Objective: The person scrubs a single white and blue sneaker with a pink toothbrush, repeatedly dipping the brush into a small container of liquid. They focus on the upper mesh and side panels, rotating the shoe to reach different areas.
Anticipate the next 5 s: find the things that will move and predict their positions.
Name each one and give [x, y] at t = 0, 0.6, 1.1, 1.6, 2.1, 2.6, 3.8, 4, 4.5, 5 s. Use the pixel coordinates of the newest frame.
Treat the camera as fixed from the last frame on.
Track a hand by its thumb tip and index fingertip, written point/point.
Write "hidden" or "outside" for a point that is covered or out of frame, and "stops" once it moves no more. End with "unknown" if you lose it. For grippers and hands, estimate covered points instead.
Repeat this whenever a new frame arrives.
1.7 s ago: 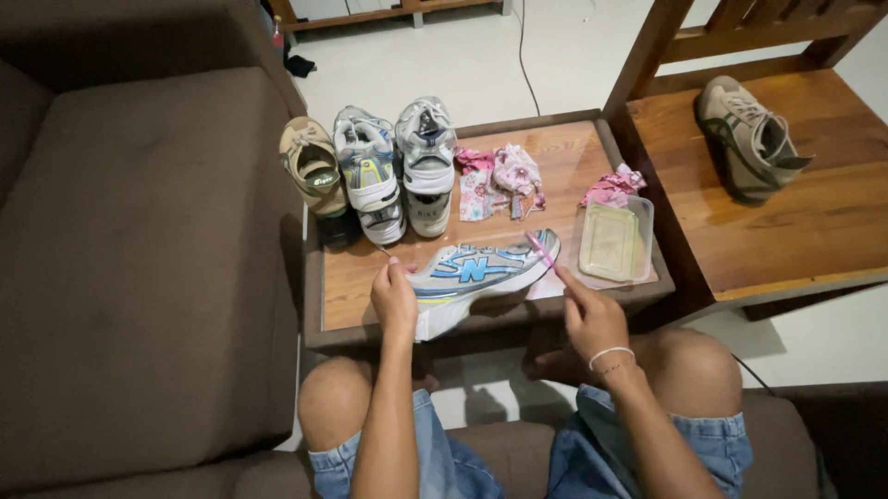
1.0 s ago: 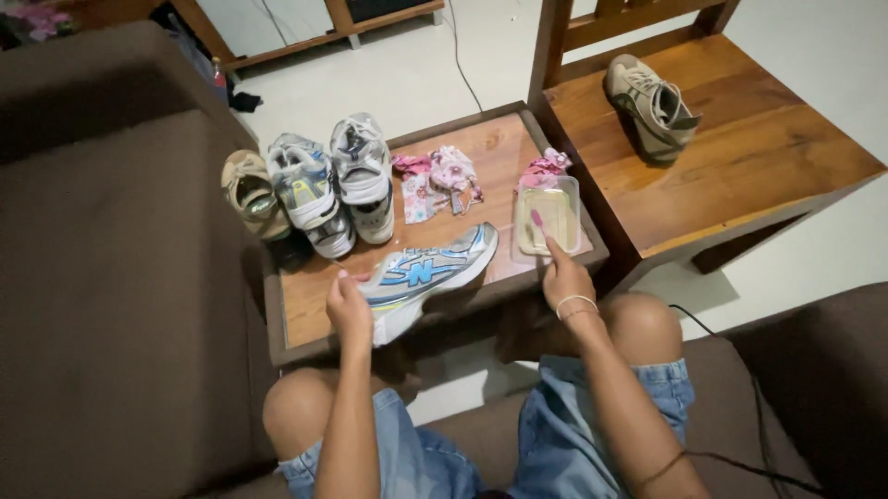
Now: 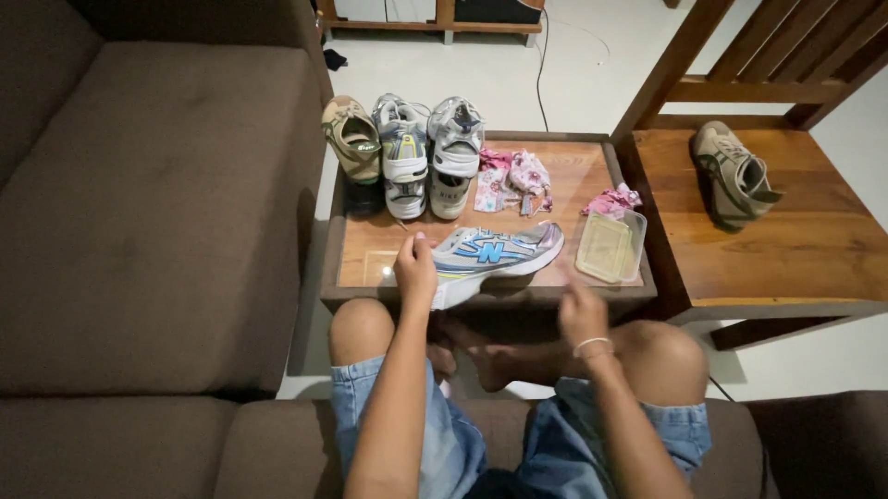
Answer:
white and blue sneaker: [487, 258] [496, 264] [498, 266] [492, 267] [492, 262] [508, 279] [505, 269] stops
pink toothbrush: [561, 259] [622, 264] [533, 265] [498, 291] [515, 277] [546, 280] [521, 292] [548, 285] [524, 286] [514, 287]
left hand: [421, 235]/[434, 243] [428, 239]/[437, 248] [451, 244]/[446, 257] [445, 242]/[441, 260] [441, 241]/[442, 254] [463, 283]/[457, 272] [477, 298]/[451, 267] stops
right hand: [567, 292]/[559, 262] [619, 281]/[623, 263] [545, 299]/[536, 268] [515, 319]/[501, 297] [531, 310]/[520, 286] [555, 311]/[545, 291] [540, 333]/[529, 300] [560, 325]/[553, 294] [537, 319]/[528, 294] [530, 321]/[518, 290]

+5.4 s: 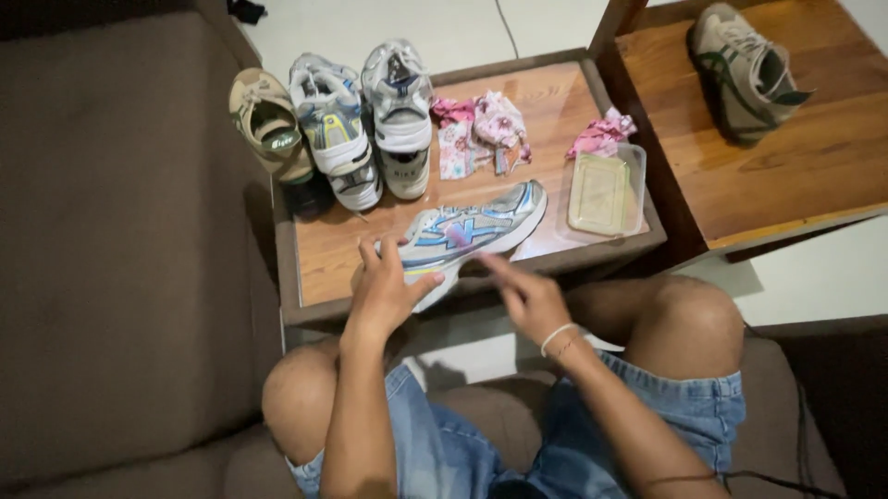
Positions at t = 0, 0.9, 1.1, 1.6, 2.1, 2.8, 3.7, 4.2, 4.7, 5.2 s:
pink toothbrush: [476, 252] [462, 257] [601, 209] [610, 212] [603, 205] [492, 240] [465, 245] [423, 294] [446, 262] [439, 271]
left hand: [437, 281]/[401, 248] [439, 279]/[401, 252] [436, 272]/[406, 259] [539, 483]/outside outside/[646, 475] [408, 235]/[401, 265] [351, 246]/[382, 254] [347, 247]/[381, 238] [344, 249]/[384, 224] [345, 251]/[379, 220]
right hand: [505, 289]/[484, 259] [491, 295]/[470, 268] [597, 240]/[597, 212] [616, 245]/[615, 215] [607, 243]/[607, 210] [521, 278]/[506, 249] [485, 286]/[466, 265] [466, 311]/[441, 294] [469, 299]/[453, 286] [470, 295]/[448, 278]

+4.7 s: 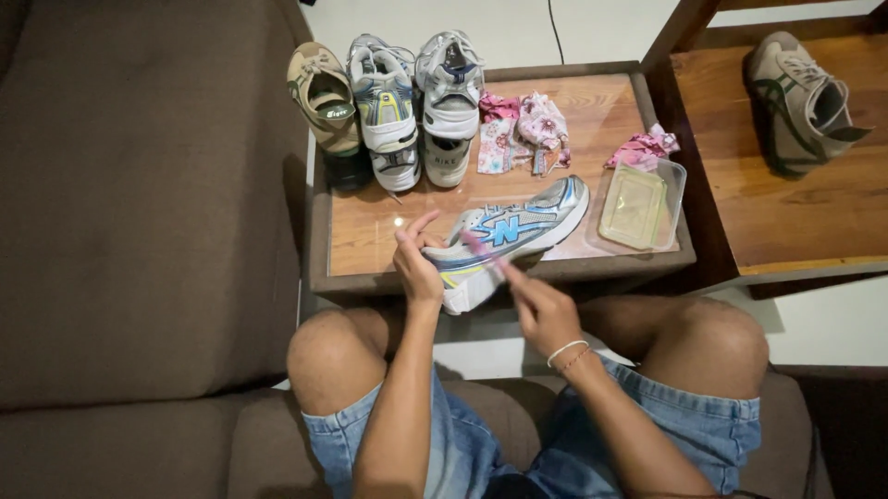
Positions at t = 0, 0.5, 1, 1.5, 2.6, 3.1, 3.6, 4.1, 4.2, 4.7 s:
pink toothbrush: [493, 259] [485, 267] [464, 270] [541, 241] [586, 228] [573, 237] [522, 264] [546, 238] [536, 254] [533, 251]
left hand: [397, 232]/[437, 213] [398, 234]/[433, 208] [402, 231]/[436, 204] [409, 228]/[439, 215] [434, 235]/[440, 227] stops
right hand: [510, 299]/[497, 284] [513, 296]/[495, 275] [498, 297]/[484, 283] [561, 282]/[549, 252] [595, 277]/[586, 246] [591, 279]/[582, 247] [554, 296]/[540, 268] [556, 285]/[547, 257] [548, 289]/[536, 262] [549, 282]/[538, 254]

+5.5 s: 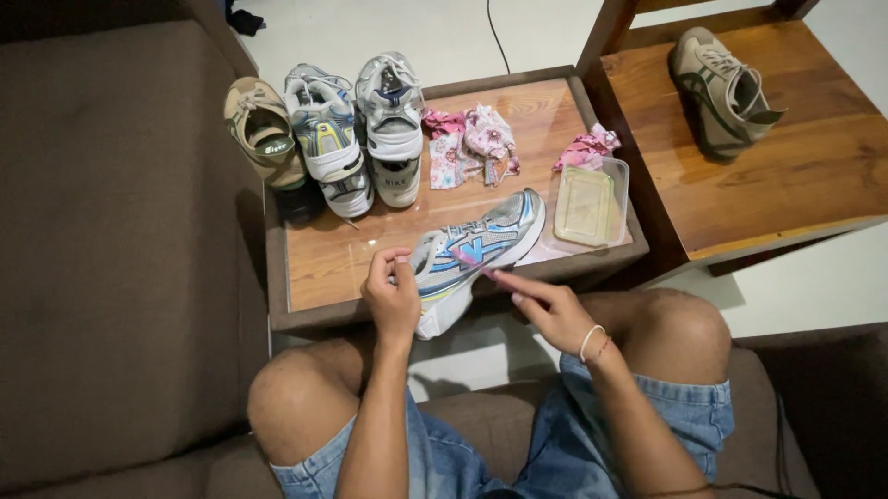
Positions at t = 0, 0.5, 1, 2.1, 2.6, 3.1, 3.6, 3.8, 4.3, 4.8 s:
pink toothbrush: [483, 269] [612, 223] [577, 220] [486, 273] [510, 246] [485, 277] [482, 278] [506, 263] [470, 284] [480, 278]
right hand: [518, 296]/[501, 273] [614, 261]/[610, 230] [585, 264]/[575, 232] [522, 298]/[505, 280] [530, 291]/[516, 265] [517, 306]/[497, 284] [511, 301]/[493, 280] [524, 296]/[510, 271] [501, 309]/[480, 286] [511, 303]/[494, 280]

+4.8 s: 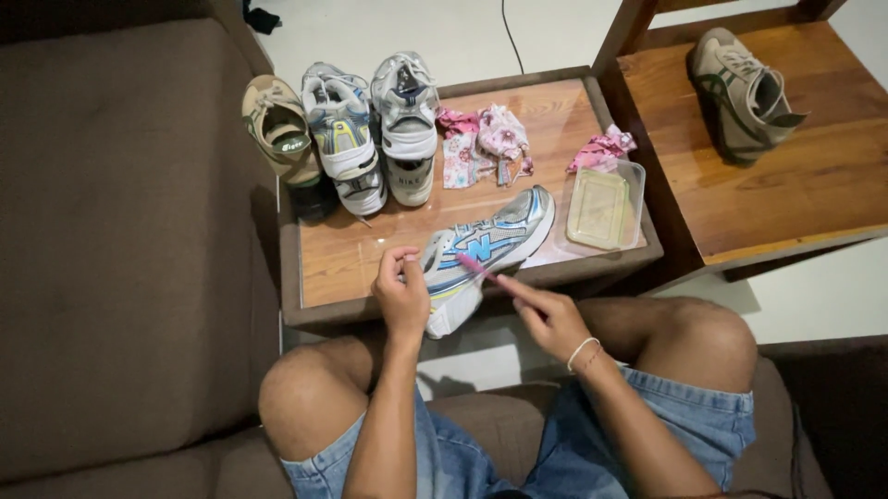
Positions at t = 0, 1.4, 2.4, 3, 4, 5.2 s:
pink toothbrush: [487, 274] [476, 284] [485, 267] [469, 274] [483, 275] [527, 253]
left hand: [406, 256]/[414, 251] [388, 256]/[405, 248] [381, 261]/[405, 248] [379, 263]/[402, 245] [384, 261]/[401, 244] [398, 255]/[416, 251]
right hand: [518, 300]/[501, 276] [499, 306]/[484, 284] [504, 299]/[490, 289] [499, 306]/[476, 288] [515, 297]/[495, 276] [548, 288]/[530, 260]

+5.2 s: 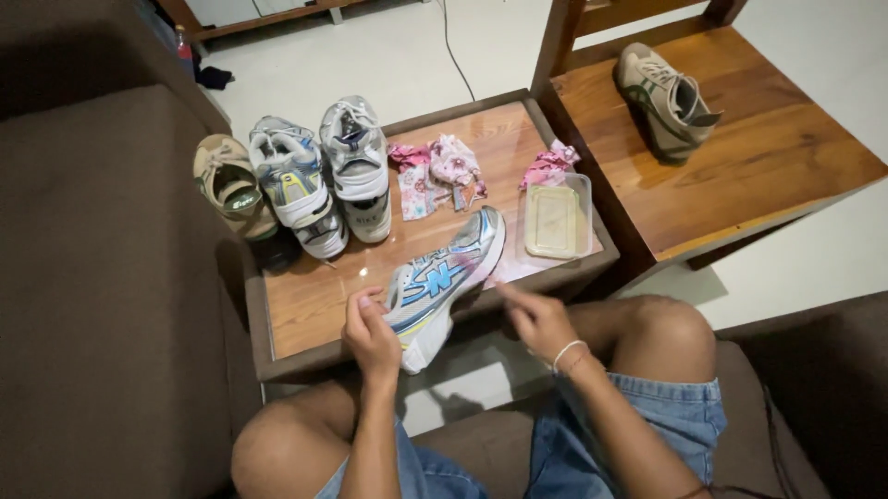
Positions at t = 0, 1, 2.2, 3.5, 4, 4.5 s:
pink toothbrush: [486, 279] [574, 233] [575, 227] [481, 286] [491, 266] [474, 293]
left hand: [359, 299]/[378, 291] [375, 295]/[390, 289] [379, 295]/[394, 292] [371, 298]/[384, 296] stops
right hand: [510, 310]/[489, 285] [579, 269]/[575, 236] [583, 266]/[573, 239] [510, 312]/[489, 289] [511, 301]/[496, 281] [512, 313]/[492, 295]

